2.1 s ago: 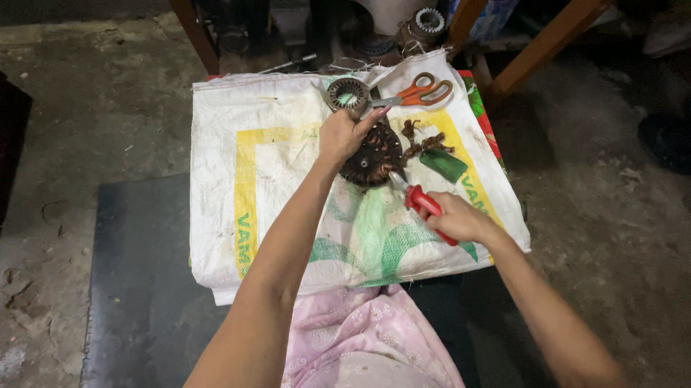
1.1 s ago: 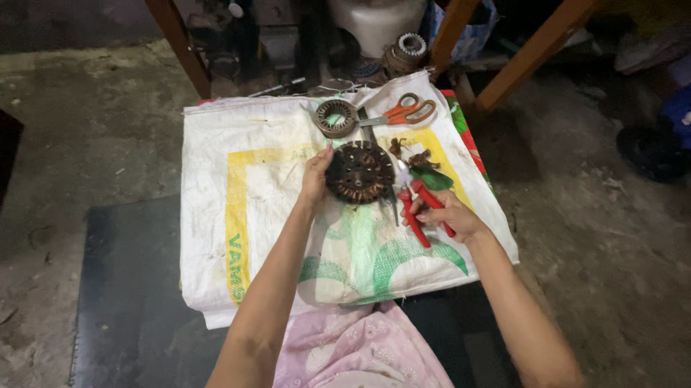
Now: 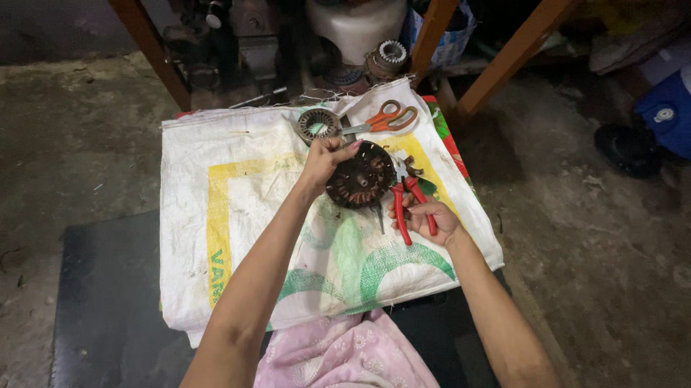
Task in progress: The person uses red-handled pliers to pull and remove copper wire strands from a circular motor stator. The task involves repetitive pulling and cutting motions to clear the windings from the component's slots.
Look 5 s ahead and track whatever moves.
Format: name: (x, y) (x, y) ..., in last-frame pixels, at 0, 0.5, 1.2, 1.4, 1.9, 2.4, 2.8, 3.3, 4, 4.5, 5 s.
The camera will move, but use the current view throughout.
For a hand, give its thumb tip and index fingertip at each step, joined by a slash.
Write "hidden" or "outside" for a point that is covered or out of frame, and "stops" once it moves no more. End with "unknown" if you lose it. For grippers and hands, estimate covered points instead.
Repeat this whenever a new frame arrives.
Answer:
red-handled pliers: (409, 194) (406, 192) (406, 196) (405, 198) (401, 203) (382, 216) stops
dark round stator with copper windings: (360, 175) (345, 170) (344, 176) stops
left hand: (357, 148)/(351, 157) (352, 140)/(348, 144) (279, 141)/(319, 143) (301, 170)/(322, 173) (314, 173)/(315, 180) (312, 176)/(315, 185) stops
right hand: (414, 211)/(408, 205) (413, 209)/(406, 203) (414, 210)/(405, 204) (414, 213)/(404, 206) (403, 225)/(393, 215) (390, 241)/(380, 232) stops

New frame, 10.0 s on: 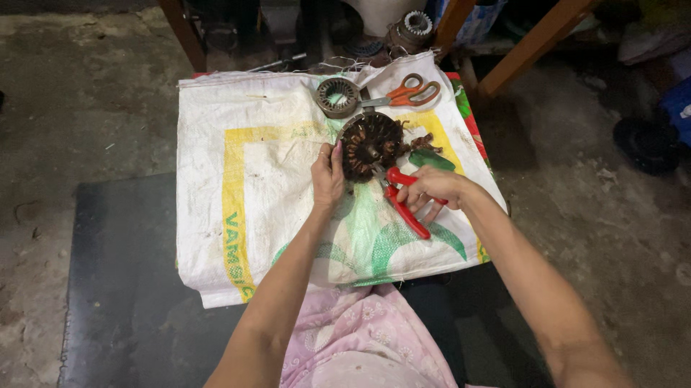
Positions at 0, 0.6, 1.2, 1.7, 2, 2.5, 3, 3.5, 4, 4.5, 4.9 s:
red-handled pliers: (399, 189) (395, 193) (397, 194) (394, 200) (383, 198) (379, 197) (394, 188) stops
dark round stator with copper windings: (370, 145) (367, 143) (367, 143) (357, 147) (355, 145) (360, 144) (358, 139) (350, 138) stops
left hand: (337, 146)/(336, 158) (359, 178)/(346, 176) (385, 187)/(379, 191) (381, 180)/(377, 190) (311, 131)/(316, 128) (331, 130)/(344, 134) (322, 128)/(344, 131) (310, 131)/(338, 129) (314, 131)/(337, 129) stops
right hand: (411, 202)/(401, 201) (400, 207)/(403, 209) (405, 210)/(406, 210) (401, 213)/(402, 213) (389, 217)/(393, 210) (393, 223)/(392, 209) (403, 215)/(395, 205) stops

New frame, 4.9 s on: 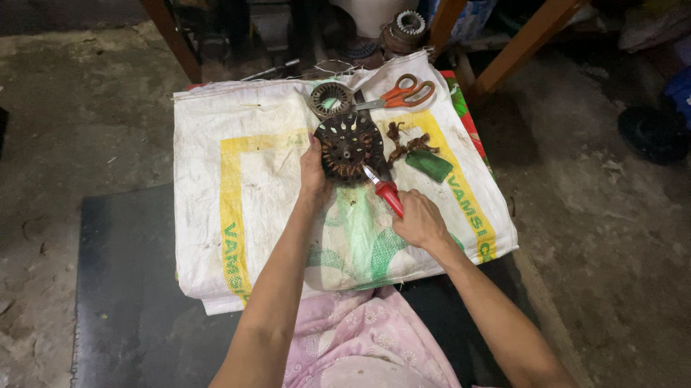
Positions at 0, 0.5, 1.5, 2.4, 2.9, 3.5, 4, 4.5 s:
red-handled pliers: (387, 192) (390, 192) (391, 188) (394, 186) (406, 185) (392, 190) stops
right hand: (400, 215)/(403, 206) (409, 215)/(409, 211) (387, 216)/(411, 201) (395, 213)/(411, 209) (414, 208)/(412, 201) (412, 216)/(410, 202) (404, 216)/(409, 205) (398, 216)/(397, 215)

